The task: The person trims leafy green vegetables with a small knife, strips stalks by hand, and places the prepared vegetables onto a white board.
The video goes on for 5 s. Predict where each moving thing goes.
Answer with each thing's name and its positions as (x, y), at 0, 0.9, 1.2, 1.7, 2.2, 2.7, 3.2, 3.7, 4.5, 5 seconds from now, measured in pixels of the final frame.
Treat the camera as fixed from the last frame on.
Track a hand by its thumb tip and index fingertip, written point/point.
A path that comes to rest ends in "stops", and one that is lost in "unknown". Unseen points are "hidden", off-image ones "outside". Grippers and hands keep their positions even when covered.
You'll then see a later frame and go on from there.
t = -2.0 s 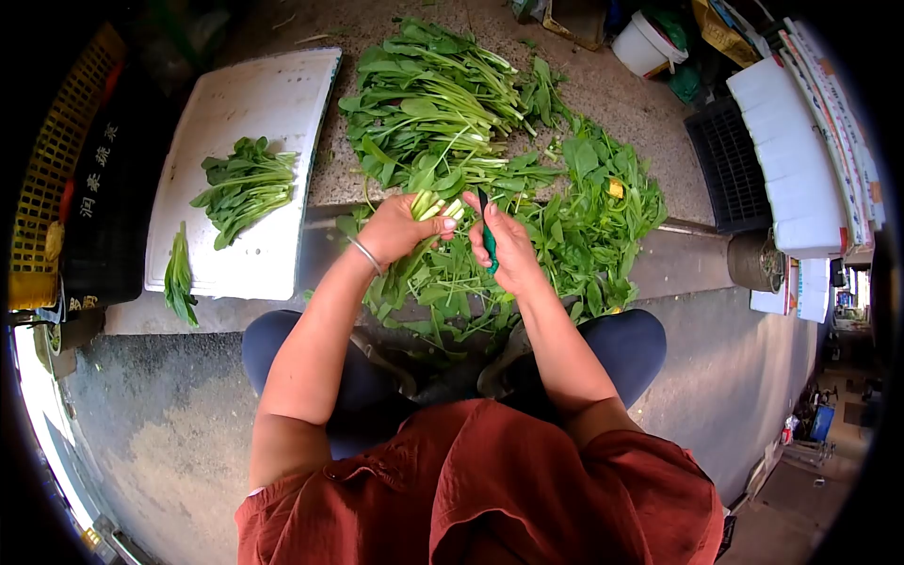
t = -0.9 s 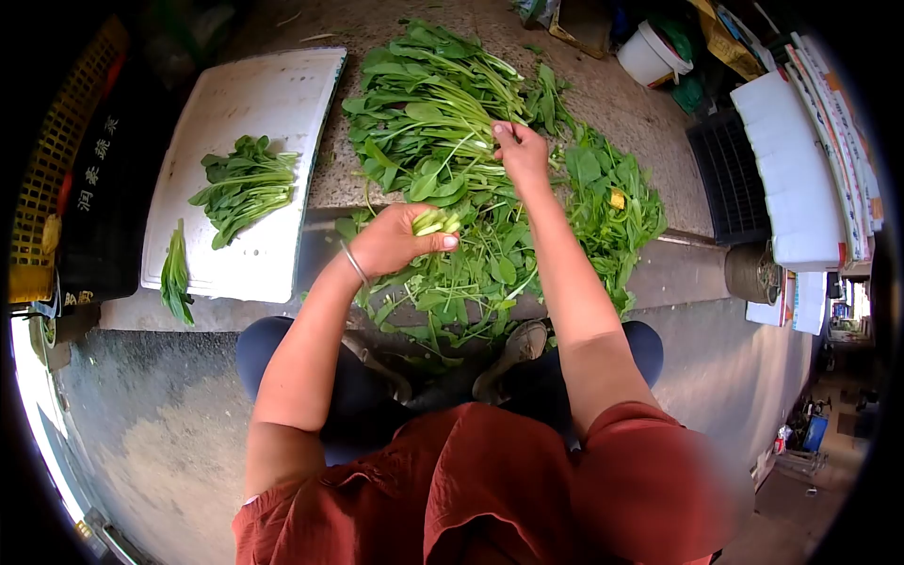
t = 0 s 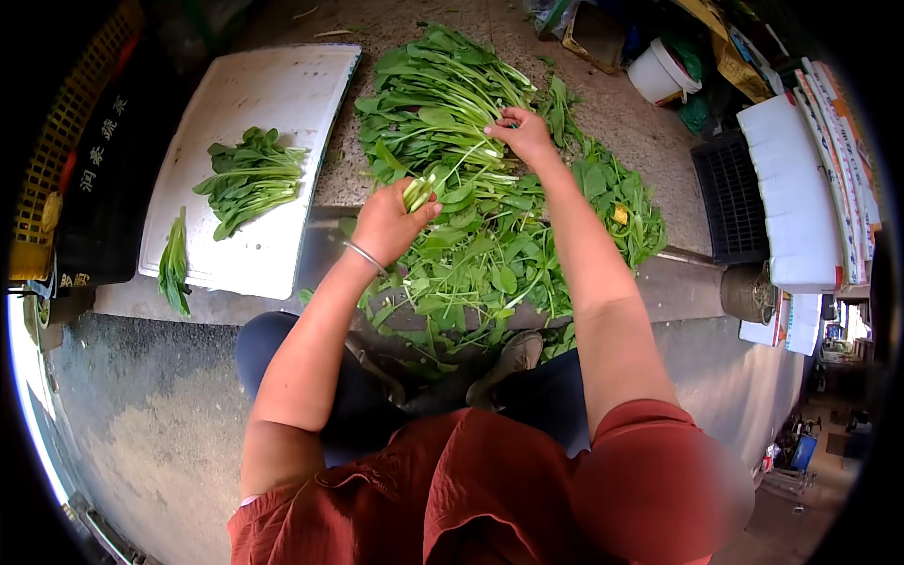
small knife with green handle: hidden (547, 151) (513, 200) (498, 211) (489, 268) (483, 274) (498, 262) (488, 236) (521, 140) (576, 137)
bunch of leafy green stalks: (414, 198) (407, 193) (438, 221) (438, 230) (439, 227) (440, 241) (440, 236) (439, 254) (436, 234) (423, 208)
leafy green stalk: (459, 124) (460, 158) (468, 219) hidden hidden hidden hidden hidden hidden hidden
left hand: (435, 207)/(424, 203) (429, 193)/(422, 184) (457, 228)/(449, 215) (463, 243)/(457, 234) (460, 241)/(462, 228) (455, 259)/(452, 249) (462, 251)/(460, 244) (458, 282)/(455, 275) (461, 255)/(448, 246) (444, 214)/(436, 202)
right hand: (488, 128)/(501, 112) (518, 160)/(514, 151) (491, 213)/(486, 207) (480, 220)/(470, 220) (479, 236)/(461, 230) (478, 250)/(477, 262) (490, 241)/(477, 240) (464, 243)/(461, 240) (508, 139)/(509, 129) (550, 129)/(544, 124)

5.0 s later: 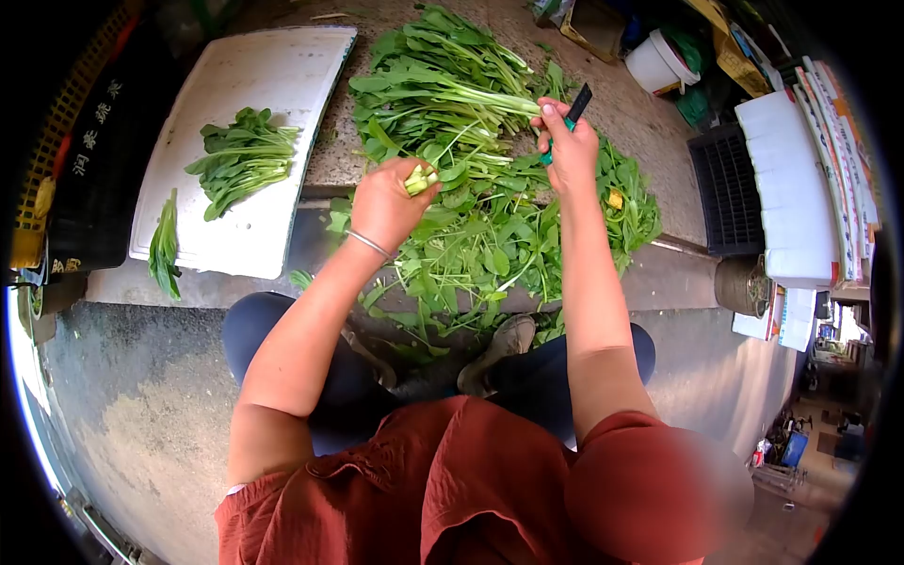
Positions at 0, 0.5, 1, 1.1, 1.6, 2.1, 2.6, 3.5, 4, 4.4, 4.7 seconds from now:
small knife with green handle: (572, 116) (522, 194) (485, 241) (481, 235) (508, 126) hidden hidden (490, 200) (470, 218) (482, 207) (480, 209)
bunch of leafy green stalks: (415, 182) (433, 200) (432, 207) (421, 200) (406, 172) (413, 188) (410, 185) (428, 202) (420, 209) (412, 206) (412, 197)
leafy green stalk: (452, 95) (469, 196) hidden hidden hidden hidden hidden hidden hidden hidden hidden
leafy green stalk: hidden hidden hidden hidden hidden hidden (457, 85) (448, 212) hidden hidden hidden
left hand: (437, 189)/(428, 177) (464, 213)/(455, 195) (455, 224)/(447, 207) (449, 212)/(441, 197) (428, 185)/(405, 170) (430, 206)/(410, 190) (426, 201)/(406, 186) (441, 221)/(431, 203) (449, 225)/(442, 212) (443, 216)/(434, 209) (423, 218)/(403, 195)
right hand: (545, 107)/(539, 102) (498, 195)/(488, 183) (483, 214)/(466, 202) (485, 217)/(469, 211) (488, 126)/(495, 125) (500, 141)/(503, 136) (506, 93)/(507, 94) (468, 199)/(465, 202) (468, 210)/(453, 205) (458, 210)/(459, 212) (457, 206)/(457, 211)

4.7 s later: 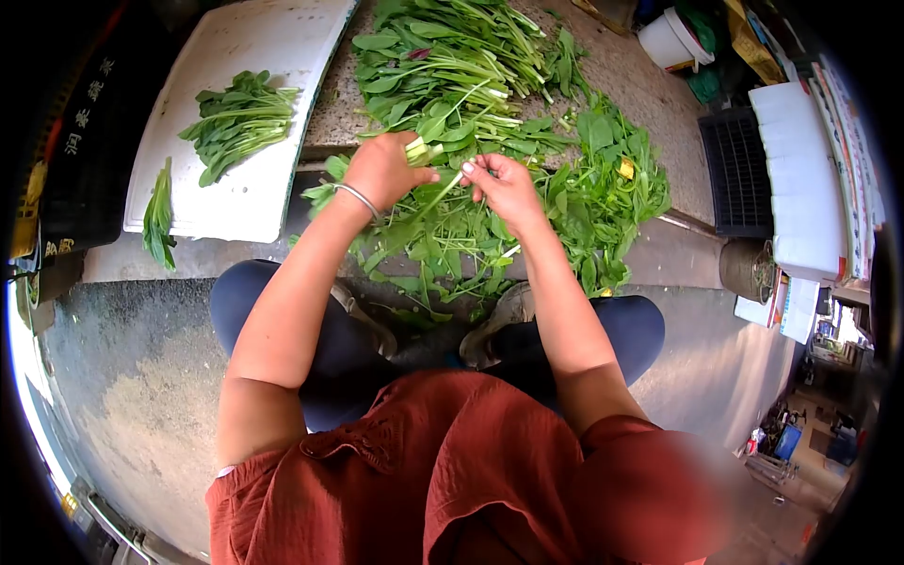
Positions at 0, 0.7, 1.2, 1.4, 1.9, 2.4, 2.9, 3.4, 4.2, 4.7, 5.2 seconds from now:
small knife with green handle: (490, 168) (534, 53) (493, 159) (500, 195) (475, 196) (497, 73) (513, 132) (485, 199) (530, 89) (509, 165) (512, 226)
bunch of leafy green stalks: (418, 154) (411, 140) (436, 163) (426, 163) (419, 163) (423, 155) (421, 142) (426, 164) (426, 159) (453, 184) (439, 206)
leafy green stalk: hidden (446, 38) (452, 164) hidden hidden hidden hidden hidden hidden hidden hidden
leafy green stalk: hidden hidden hidden hidden hidden (452, 71) (414, 115) (451, 165) hidden hidden hidden
left hand: (429, 176)/(409, 152) (427, 158)/(410, 142) (443, 182)/(439, 160) (450, 173)/(438, 157) (440, 178)/(431, 159) (451, 173)/(439, 156) (435, 159)/(419, 141) (448, 179)/(437, 163) (444, 180)/(431, 163) (462, 208)/(458, 184) (468, 202)/(475, 172)
right hand: (466, 164)/(465, 169) (509, 53)/(512, 51) (463, 172)/(459, 161) (493, 153)/(474, 145) (467, 167)/(448, 160) (487, 82)/(495, 77) (476, 132)/(478, 123) (477, 165)/(459, 159) (509, 85)/(515, 81) (486, 178)/(481, 169) (501, 187)/(477, 177)

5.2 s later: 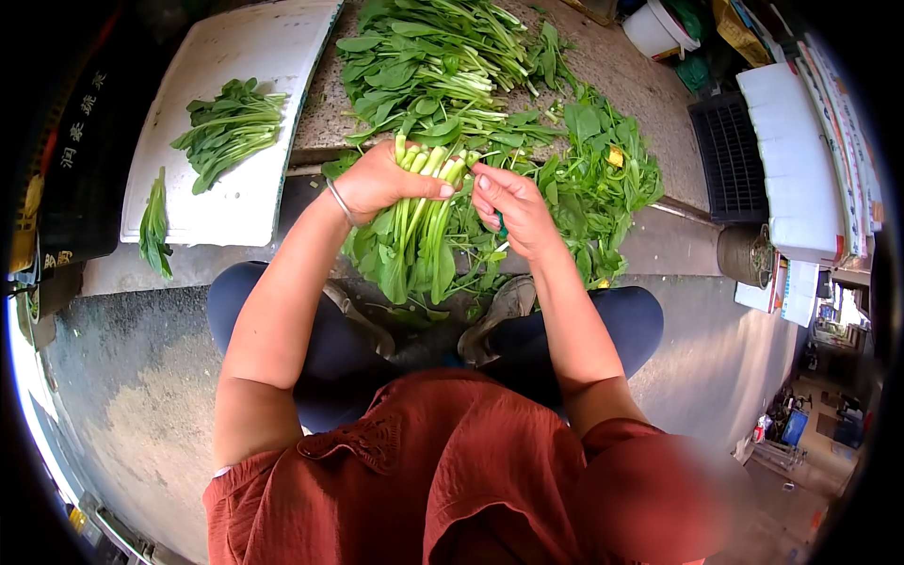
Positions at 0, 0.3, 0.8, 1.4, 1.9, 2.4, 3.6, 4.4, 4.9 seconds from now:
small knife with green handle: (497, 215) (513, 192) (501, 190) (472, 194) (499, 198) (508, 187) (479, 198) (503, 104) (503, 122)
bunch of leafy green stalks: (422, 198) (413, 212) (421, 226) (414, 264) (435, 253) (403, 184) (234, 114) (228, 126) (228, 126)
left hand: (450, 192)/(457, 163) (445, 208)/(458, 179) (467, 205)/(473, 167) (453, 261)/(465, 215) (485, 258)/(462, 195) (418, 213)/(418, 168) (283, 116)/(311, 64) (398, 209)/(404, 167) (391, 188)/(401, 154)
right hand: (483, 176)/(460, 169) (491, 196)/(479, 176) (475, 190)/(467, 183) (442, 215)/(454, 205) (469, 204)/(470, 196) (487, 184)/(485, 167) (453, 198)/(451, 184) (483, 91)/(487, 94) (479, 114)/(482, 117)

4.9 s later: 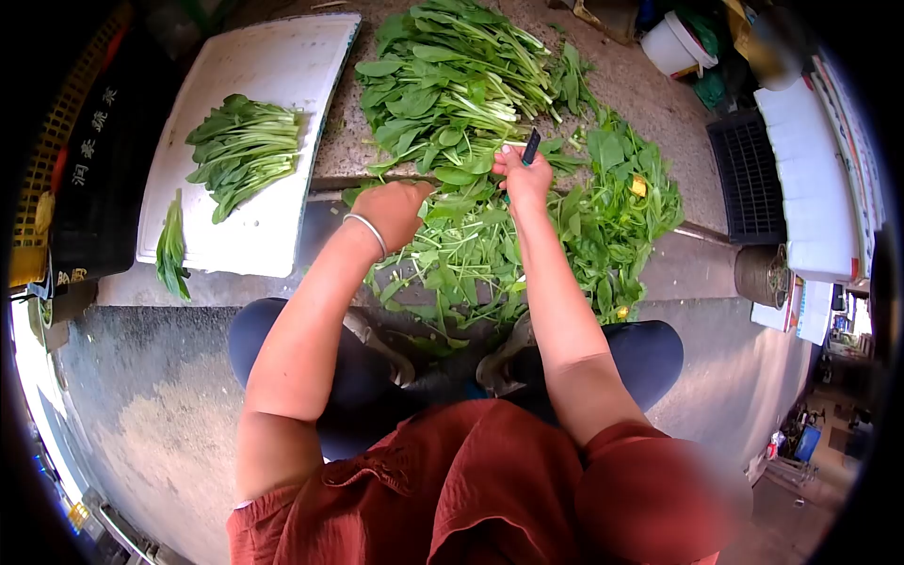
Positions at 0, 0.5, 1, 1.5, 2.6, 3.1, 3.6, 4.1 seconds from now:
small knife with green handle: (528, 155) (531, 154) (535, 152) (523, 250) (480, 304) (492, 240) (519, 171) (543, 105)
bunch of leafy green stalks: hidden hidden (463, 138) (465, 192) (311, 90) (442, 211) (421, 188) (397, 165)
left hand: (416, 227)/(426, 191) (418, 225)/(427, 195) (415, 188)/(435, 154) (451, 195)/(472, 173) (329, 95)/(333, 80) (460, 206)/(447, 218) (435, 197)/(425, 199) (412, 172)/(398, 172)
right hand: (505, 146)/(507, 149) (500, 127)/(504, 123) (493, 150)/(501, 146) (475, 234)/(481, 219) (448, 304)/(444, 292) (498, 203)/(473, 191) (496, 160)/(519, 153) (510, 97)/(514, 95)

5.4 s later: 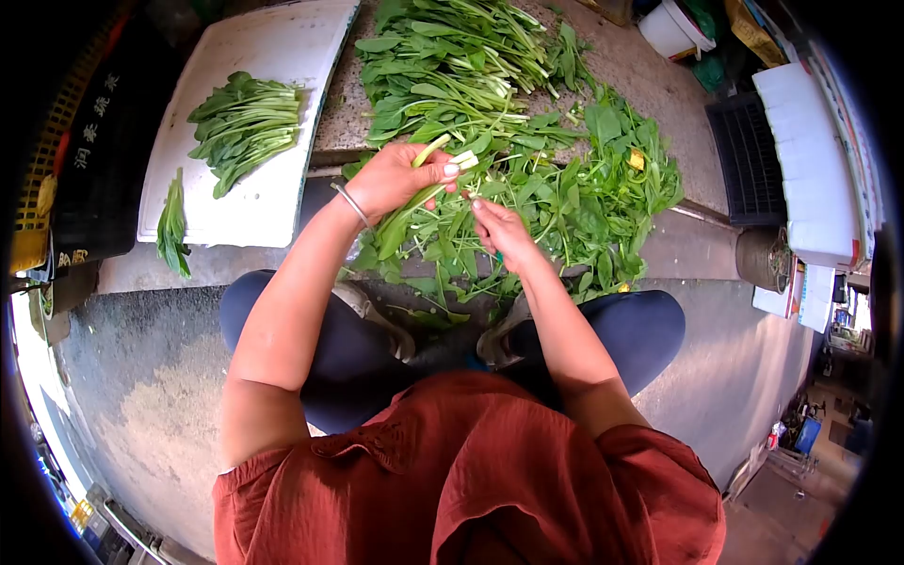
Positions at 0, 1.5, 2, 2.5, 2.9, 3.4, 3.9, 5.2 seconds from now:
small knife with green handle: (483, 223) (481, 194) (468, 225) (459, 227) (467, 216) (480, 199) (480, 211) hidden
bunch of leafy green stalks: (424, 172) (428, 164) (406, 153) (406, 156) (411, 152) (429, 175) (424, 177) (411, 158)
left hand: (460, 169)/(458, 174) (439, 174)/(433, 166) (427, 162)/(420, 156) (427, 163)/(424, 166) (421, 163)/(411, 158) (452, 184)/(450, 182) (450, 184)/(440, 196) (426, 173)/(421, 176)
right hand: (477, 197)/(468, 190) (478, 161)/(457, 168) (465, 191)/(450, 194) (454, 186)/(437, 191) (483, 158)/(481, 163) (486, 172)/(459, 177) (484, 183)/(460, 176) (444, 164)/(450, 174)

